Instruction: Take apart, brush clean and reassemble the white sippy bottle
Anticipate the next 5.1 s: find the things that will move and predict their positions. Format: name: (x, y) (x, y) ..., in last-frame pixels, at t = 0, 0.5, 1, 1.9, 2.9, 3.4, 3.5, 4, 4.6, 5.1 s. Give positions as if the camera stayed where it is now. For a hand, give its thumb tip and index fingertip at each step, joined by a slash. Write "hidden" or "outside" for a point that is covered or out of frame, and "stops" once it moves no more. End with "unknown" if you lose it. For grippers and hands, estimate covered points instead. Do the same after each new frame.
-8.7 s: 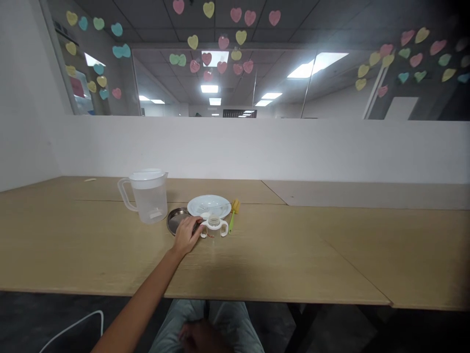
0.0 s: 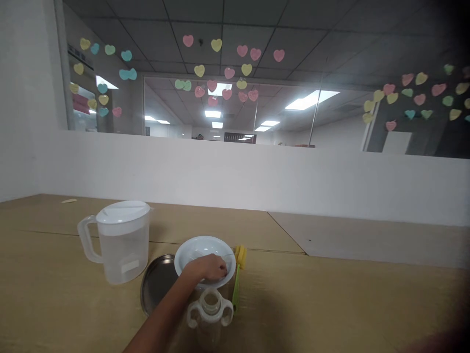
yellow sponge brush with green handle: (239, 272) (239, 272) (239, 272) (267, 245) (237, 237) (239, 240) (239, 239) (240, 241) (229, 240) (240, 241)
thin straw with white weighted end: hidden hidden (203, 235) (196, 239) (169, 269) (157, 283) (157, 284) (156, 287) (154, 294) (154, 294)
clear dome cap: hidden hidden hidden hidden hidden hidden hidden (199, 252) (206, 238) (164, 251)
left hand: (224, 273)/(226, 279) (215, 258)/(219, 259) (201, 232)/(205, 232) (197, 234)/(198, 236) unknown

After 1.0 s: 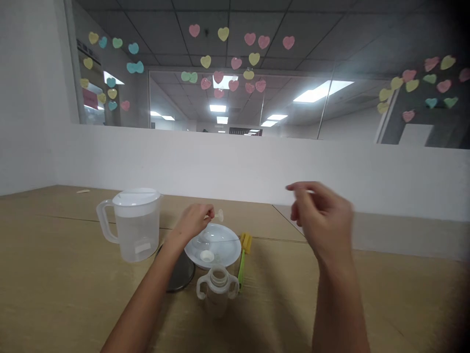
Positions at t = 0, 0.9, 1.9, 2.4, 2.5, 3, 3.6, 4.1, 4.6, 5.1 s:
yellow sponge brush with green handle: (244, 257) (273, 231) (245, 216) (247, 221) (246, 220) (247, 222) (238, 218) (247, 222) stops
thin straw with white weighted end: (211, 220) (204, 223) (179, 251) (168, 263) stops
clear dome cap: hidden hidden hidden hidden hidden (208, 232) (220, 208) (177, 229) (178, 264) (176, 260)
right hand: (297, 188)/(288, 193) (270, 228)/(268, 231) (240, 220)/(250, 232) (245, 224)/(257, 233) (245, 224)/(258, 232) (247, 225)/(261, 234) (235, 220)/(251, 234) (248, 224)/(256, 235) (249, 226)/(244, 222) (250, 224)/(244, 222)

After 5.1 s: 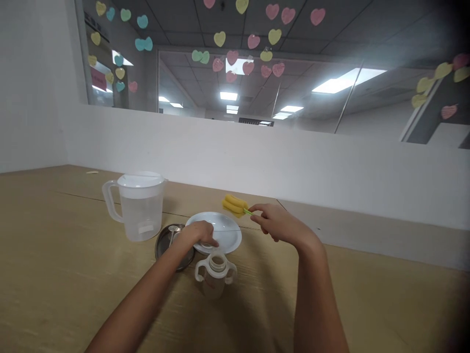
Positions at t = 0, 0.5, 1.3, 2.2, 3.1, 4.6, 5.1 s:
yellow sponge brush with green handle: (250, 214) (249, 213) (251, 213) (248, 215) (239, 208) (248, 209) (247, 210)
translucent silicone nipple: hidden (225, 210) (179, 246) (178, 251) stops
white screw collar ring: (212, 242) (212, 242) (212, 242) (215, 241) (206, 195) (179, 246) (181, 247)
left hand: (216, 248)/(211, 240) (223, 210)/(221, 208) (178, 243)/(181, 237) (213, 250)/(214, 247) (210, 193)/(214, 189) (178, 250)/(176, 243) (181, 245)/(177, 242)
right hand: (254, 215)/(248, 212) (250, 215)/(250, 225) (256, 215)/(250, 214) (253, 216)/(247, 212) (244, 211)/(233, 207) (253, 213)/(245, 206) (254, 214)/(246, 207)

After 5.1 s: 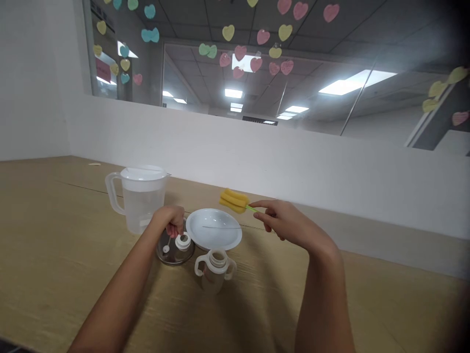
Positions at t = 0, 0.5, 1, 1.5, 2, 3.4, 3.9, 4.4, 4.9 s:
sippy bottle with white handles: (215, 271) (215, 271) (215, 271) (215, 271) (215, 271) (220, 265) (201, 189) (206, 199) (212, 203)
yellow sponge brush with green handle: (250, 208) (250, 209) (251, 210) (251, 212) (251, 211) (254, 209) (245, 195) (240, 206) (237, 208)
left hand: (182, 240)/(178, 236) (180, 241)/(178, 238) (179, 245)/(178, 239) (179, 242)/(178, 240) (177, 241)/(176, 238) (220, 272)/(232, 250) (211, 191)/(209, 176) (212, 202)/(218, 187) (212, 207)/(221, 194)
right hand: (257, 212)/(249, 205) (257, 213)/(249, 205) (258, 213)/(250, 206) (257, 216)/(249, 207) (257, 216)/(250, 207) (260, 214)/(251, 204) (254, 203)/(242, 199) (251, 212)/(245, 223) (245, 212)/(239, 222)

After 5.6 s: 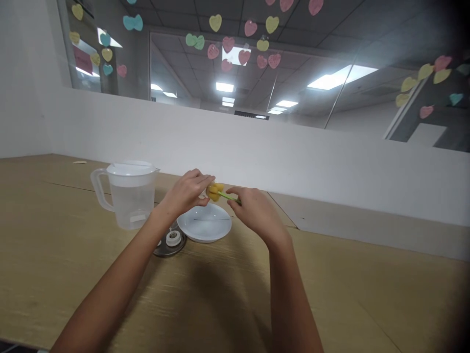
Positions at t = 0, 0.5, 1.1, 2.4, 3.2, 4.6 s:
sippy bottle with white handles: (203, 193) (202, 191) (191, 182) (187, 181) (187, 180) (194, 191)
yellow sponge brush with green handle: (226, 196) (225, 195) (219, 184) (214, 181) (214, 181) (222, 189)
left hand: (206, 194)/(215, 180) (204, 196)/(213, 177) (195, 190)/(200, 172) (183, 186)/(194, 171) (185, 182)/(197, 172) (194, 198)/(203, 180)
right hand: (233, 200)/(227, 197) (235, 201)/(226, 194) (246, 190)/(238, 188) (248, 189)/(242, 184) (244, 192)/(246, 191) (245, 181)/(258, 201)

